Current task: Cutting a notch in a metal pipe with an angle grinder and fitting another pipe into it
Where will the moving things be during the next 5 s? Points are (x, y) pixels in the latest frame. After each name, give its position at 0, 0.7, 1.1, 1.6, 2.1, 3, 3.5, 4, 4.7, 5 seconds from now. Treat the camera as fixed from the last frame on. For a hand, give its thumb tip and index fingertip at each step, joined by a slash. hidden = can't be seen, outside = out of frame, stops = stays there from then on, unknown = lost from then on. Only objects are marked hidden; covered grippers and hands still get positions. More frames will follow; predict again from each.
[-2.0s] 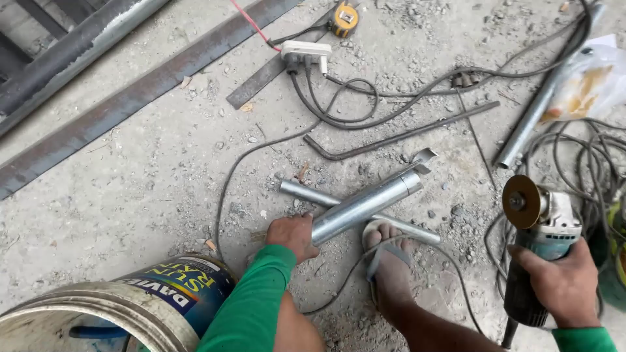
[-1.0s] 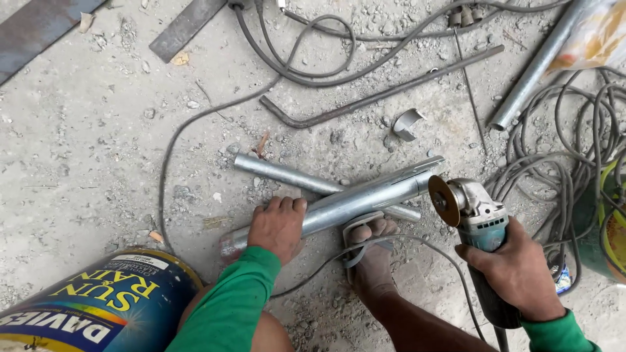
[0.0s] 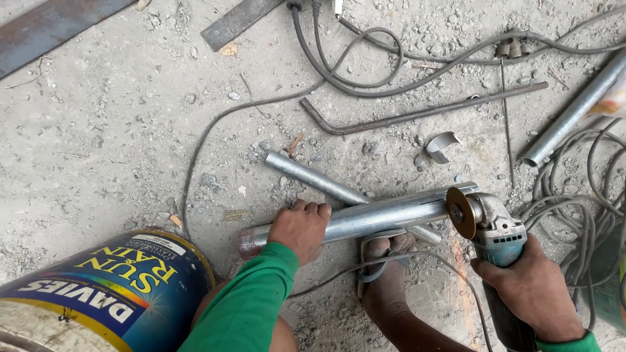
left hand: (323, 246)/(318, 212) (316, 241)/(320, 210) (319, 242)/(321, 212) (322, 243)/(321, 214) (326, 251)/(320, 214) (333, 239)/(333, 207) (328, 220)/(330, 209) (331, 218)/(329, 207) (326, 224)/(329, 206) (335, 242)/(329, 207)
right hand: (475, 263)/(507, 250) (475, 262)/(510, 250) (473, 261)/(508, 249) (474, 262)/(513, 246) (472, 262)/(508, 250) (479, 263)/(502, 249) (472, 253)/(504, 242) (473, 255)/(507, 236) (472, 260)/(508, 244) (471, 262)/(508, 245)

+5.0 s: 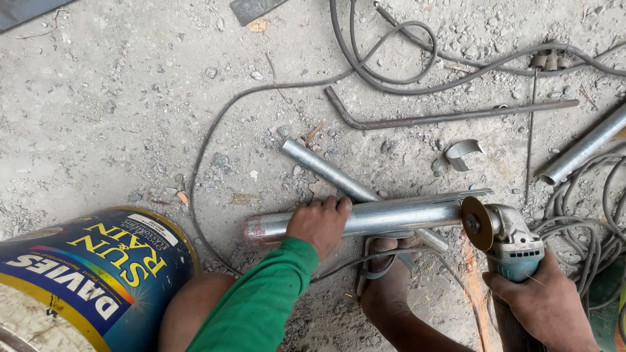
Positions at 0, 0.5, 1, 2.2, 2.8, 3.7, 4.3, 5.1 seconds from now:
left hand: (343, 238)/(342, 202) (341, 214)/(344, 204) (339, 216)/(345, 204) (342, 239)/(345, 203) (345, 244)/(346, 207) stops
right hand: (485, 275)/(523, 262) (484, 273)/(519, 265) (483, 281)/(515, 272) (483, 280)/(519, 270) (484, 282)/(522, 271) (484, 283)/(518, 273) (484, 282)/(517, 263) (486, 285)/(517, 267)

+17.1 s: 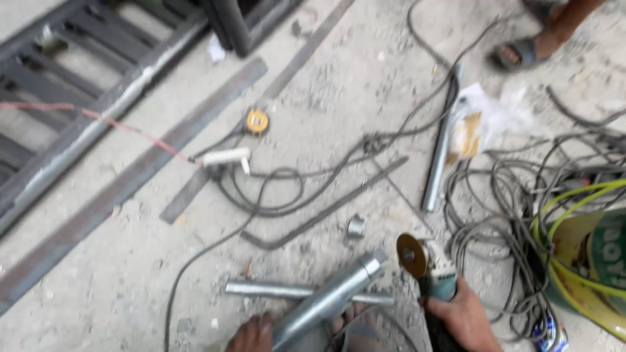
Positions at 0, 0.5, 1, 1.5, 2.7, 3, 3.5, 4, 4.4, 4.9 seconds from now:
angle grinder: (438, 282) (439, 299) (420, 308) (414, 313) (409, 305) (401, 304) (409, 306) stops
thick notched galvanized pipe: (306, 315) (297, 319) (299, 326) (300, 328) (300, 326) (287, 336) (301, 330) stops
left hand: (277, 342)/(275, 315) (288, 351)/(280, 314) outside/(283, 319) (285, 337)/(285, 320) (295, 351)/(285, 320) outside/(288, 324) outside/(288, 325) outside/(288, 325) stops
right hand: (421, 302)/(435, 290) (422, 310)/(436, 299) (410, 331)/(421, 312) (403, 336)/(416, 314) (397, 327)/(417, 301) (400, 328)/(420, 304) (398, 330)/(416, 303) (392, 328)/(412, 304) (398, 332)/(418, 304) (395, 333)/(413, 307)

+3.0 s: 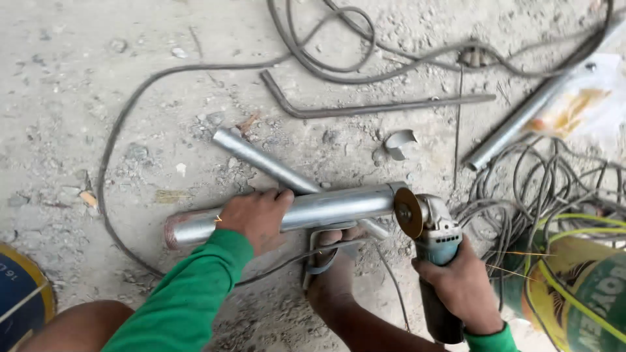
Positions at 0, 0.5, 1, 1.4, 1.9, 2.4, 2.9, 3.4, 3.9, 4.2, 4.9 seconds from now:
angle grinder: (438, 247) (453, 255) (451, 251) (452, 258) (450, 254) (450, 249) (448, 254) (467, 255) (464, 256) (455, 253) (452, 246)
thick notched galvanized pipe: (291, 213) (311, 215) (305, 215) stops
right hand: (428, 269)/(456, 257) (429, 272)/(457, 255) (426, 267)/(453, 254) (429, 273)/(458, 257) (425, 272)/(451, 257) (426, 268)/(449, 250) (423, 269)/(450, 258) (444, 267)/(466, 250) (440, 269)/(461, 253) (433, 270)/(453, 254) (428, 263)/(455, 250)

